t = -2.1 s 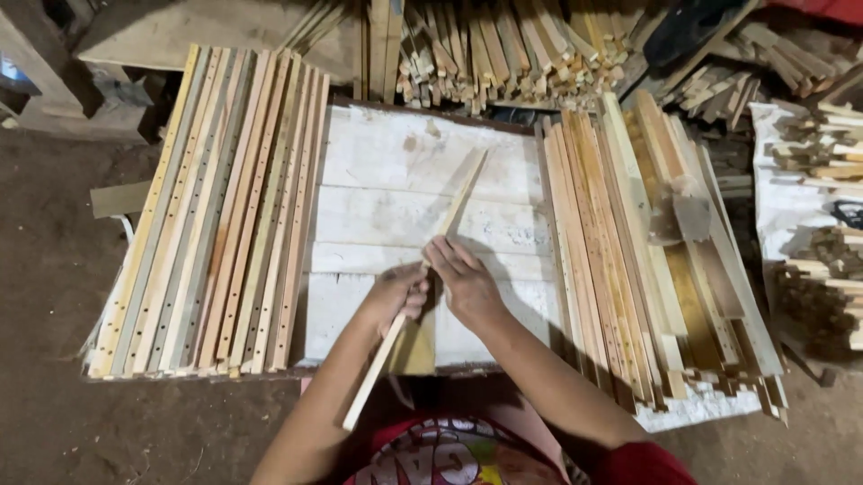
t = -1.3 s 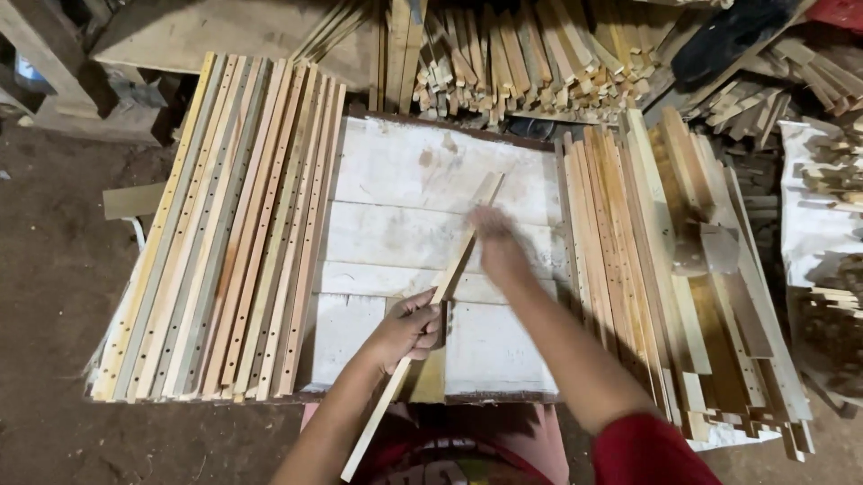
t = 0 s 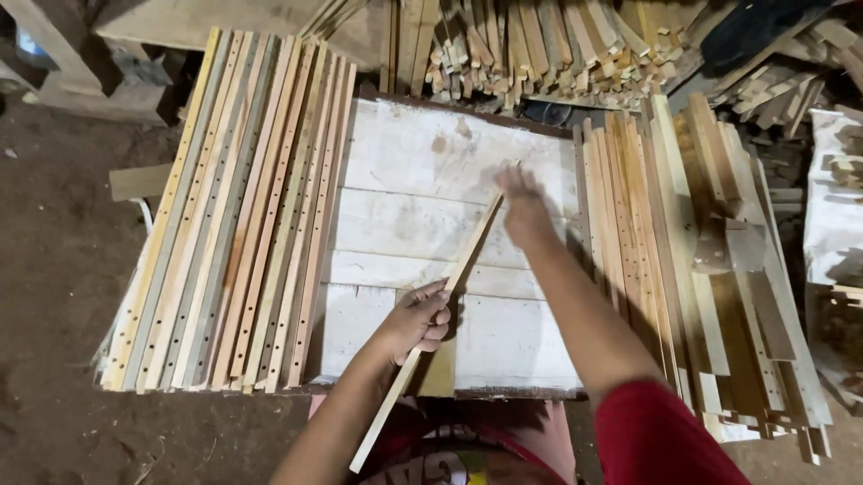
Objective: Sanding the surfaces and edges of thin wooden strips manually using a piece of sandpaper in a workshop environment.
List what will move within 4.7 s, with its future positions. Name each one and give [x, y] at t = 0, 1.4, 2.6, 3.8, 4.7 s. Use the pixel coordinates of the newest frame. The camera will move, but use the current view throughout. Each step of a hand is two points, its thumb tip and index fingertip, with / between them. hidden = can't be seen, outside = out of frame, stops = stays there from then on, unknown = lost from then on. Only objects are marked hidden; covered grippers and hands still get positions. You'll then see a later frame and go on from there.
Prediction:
small piece of sandpaper: [512, 182] [514, 187] [513, 196] [483, 244] [525, 185]
left hand: [445, 293]/[452, 282] [454, 308]/[451, 295] [456, 307]/[451, 293] [457, 284]/[467, 291] [456, 295]/[458, 302]
right hand: [513, 210]/[498, 177] [513, 215]/[502, 180] [521, 222]/[494, 195] [488, 264]/[468, 237] [520, 201]/[508, 173]

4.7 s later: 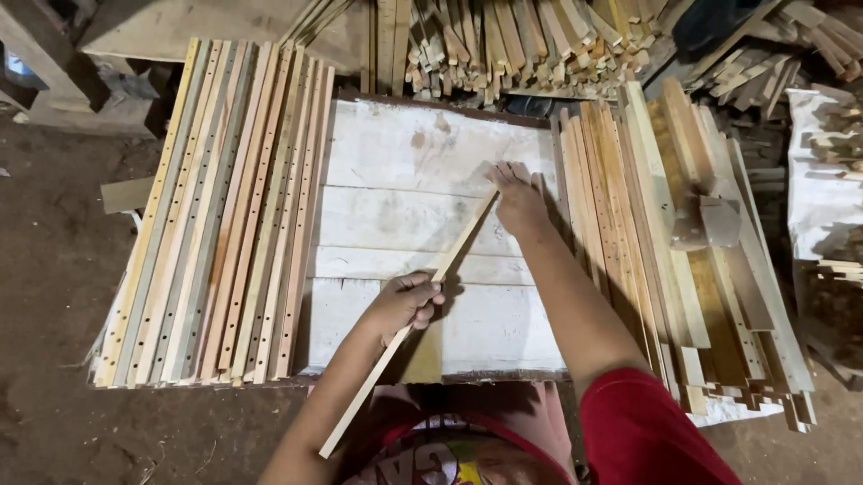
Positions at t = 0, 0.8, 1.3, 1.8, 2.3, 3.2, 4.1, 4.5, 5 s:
pale wooden strip with holes: [425, 299] [423, 315] [417, 307] [422, 314] [422, 323] [428, 325] [431, 326] [430, 330] [438, 328]
small piece of sandpaper: [506, 176] [470, 241] [511, 178] [506, 200] [471, 257] [526, 187] [476, 256] [525, 200] [523, 211]
left hand: [440, 285]/[442, 291] [442, 290]/[447, 294] [439, 276]/[444, 284] [441, 295]/[441, 294] [439, 298]/[437, 296] [446, 304]/[452, 310] [458, 311]/[449, 298] [456, 311]/[446, 299] [460, 324]/[455, 307]
right hand: [502, 193]/[488, 166] [474, 262]/[452, 234] [508, 195]/[494, 168] [504, 230]/[487, 199] [475, 279]/[449, 250] [520, 206]/[512, 178] [488, 277]/[464, 249] [524, 221]/[505, 198] [521, 237]/[501, 210]

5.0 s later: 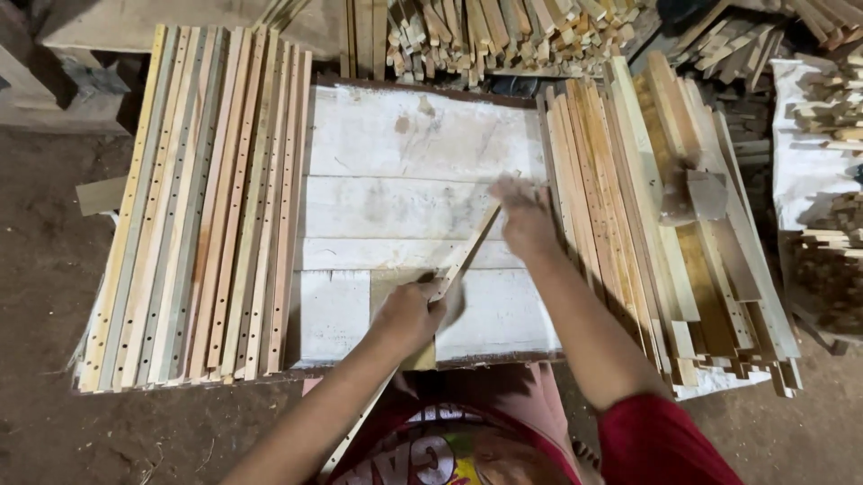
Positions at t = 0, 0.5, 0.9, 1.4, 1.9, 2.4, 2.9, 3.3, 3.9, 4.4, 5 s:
pale wooden strip with holes: [430, 313] [427, 320] [445, 249] [467, 250] [425, 231] [424, 295] [431, 290] [427, 293] [425, 293] [428, 293] [433, 292]
small piece of sandpaper: [512, 193] [459, 264] [471, 270] [484, 263] [515, 227] [465, 214] [470, 239] [487, 182] [500, 170] [442, 262] [462, 241]
left hand: [452, 308]/[447, 291] [454, 304]/[444, 289] [451, 216]/[457, 240] [465, 215]/[467, 236] [425, 230]/[416, 233] [425, 274]/[440, 269] [434, 293]/[439, 295] [427, 299]/[432, 308] [425, 303]/[429, 313] [424, 301]/[432, 307] [431, 300]/[435, 291]
right hand: [510, 219]/[490, 192] [463, 288]/[450, 261] [456, 296]/[460, 266] [464, 287]/[479, 258] [522, 230]/[525, 226] [462, 206]/[471, 207] [465, 272]/[466, 242] [495, 205]/[471, 184] [507, 194]/[485, 168] [460, 275]/[432, 254] [477, 262]/[448, 237]

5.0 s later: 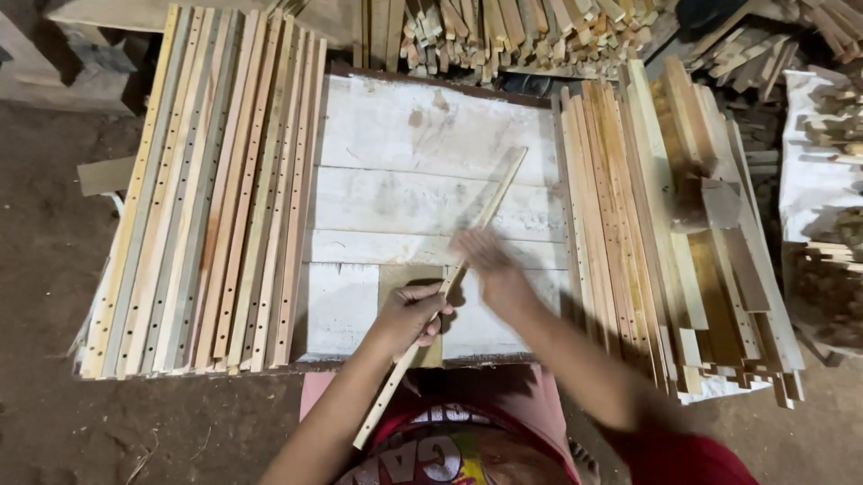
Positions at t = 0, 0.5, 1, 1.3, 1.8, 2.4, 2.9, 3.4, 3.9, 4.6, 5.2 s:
small piece of sandpaper: [473, 244] [508, 181] [521, 175] [484, 239] [465, 256] [498, 188] [506, 155] [465, 248] [439, 261] [446, 262] [460, 250]
left hand: [441, 302]/[446, 293] [450, 306]/[445, 294] [445, 308]/[445, 300] [441, 306]/[445, 302] [436, 304]/[439, 304] [433, 307]/[430, 299] [437, 309]/[436, 301] [442, 310]/[433, 299] [429, 292]/[428, 301] [436, 296]/[443, 297] [437, 302]/[445, 302]
right hand: [488, 265]/[460, 239] [508, 208]/[490, 181] [522, 200]/[504, 172] [502, 272]/[474, 233] [480, 276]/[454, 254] [501, 222]/[477, 193] [509, 175]/[492, 154] [488, 268]/[452, 245] [457, 274]/[434, 255] [473, 276]/[443, 254] [480, 274]/[453, 242]

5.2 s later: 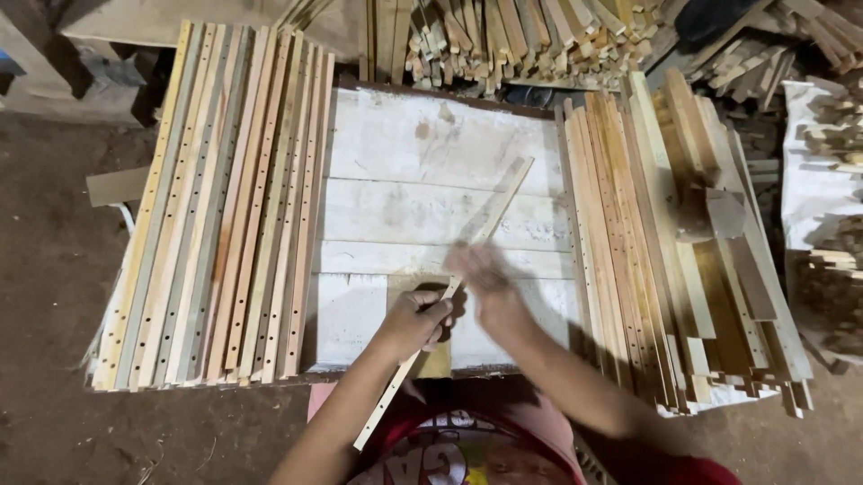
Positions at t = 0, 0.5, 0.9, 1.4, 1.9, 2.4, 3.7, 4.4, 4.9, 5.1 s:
pale wooden strip with holes: [446, 299] [447, 303] [449, 302] [444, 303] [441, 301] [449, 310] [446, 317] [358, 250] [243, 200] [235, 182]
small piece of sandpaper: [468, 259] [523, 176] [487, 239] [464, 265] [508, 196] [526, 177] [522, 187] [365, 144] [241, 91] [228, 93]
left hand: [446, 310]/[453, 310] [446, 310]/[447, 304] [447, 311]/[451, 305] [445, 308]/[452, 313] [441, 306]/[441, 307] [449, 323]/[444, 318] [452, 331]/[444, 315] [361, 301]/[347, 279] [222, 313]/[218, 300] [223, 295]/[221, 281]
right hand: [487, 282]/[460, 251] [522, 202]/[508, 171] [499, 262]/[470, 233] [483, 288]/[456, 264] [511, 222]/[493, 196] [530, 204]/[508, 181] [525, 208]/[513, 182] [368, 152]/[376, 149] [252, 101]/[262, 91] [237, 107]/[258, 91]

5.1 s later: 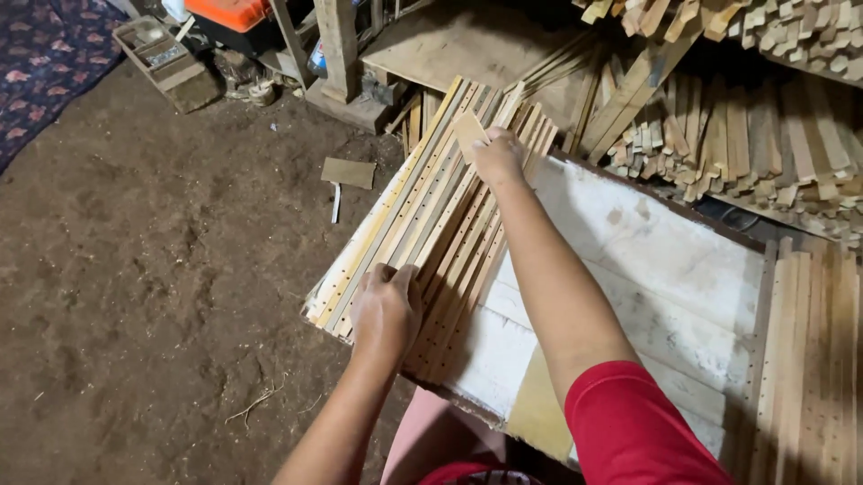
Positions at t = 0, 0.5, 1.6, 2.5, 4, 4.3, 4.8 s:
pale wooden strip with holes: [450, 205] [437, 209] [440, 229] stops
small piece of sandpaper: [469, 135] [457, 140] [846, 473] outside [638, 335] [671, 292] [671, 281]
orange-brown wooden strip with holes: hidden hidden [759, 411] [737, 396] [572, 388] stops
left hand: [410, 289]/[411, 278] [409, 297]/[406, 287] [754, 425]/[734, 414] [779, 397]/[740, 383] [572, 395]/[565, 385] [606, 368]/[610, 379] [610, 368]/[613, 388]
right hand: [472, 147]/[490, 140] [466, 153]/[470, 156] [845, 482]/outside outside [646, 363]/[626, 322] [666, 317]/[661, 286] [664, 307]/[656, 275]

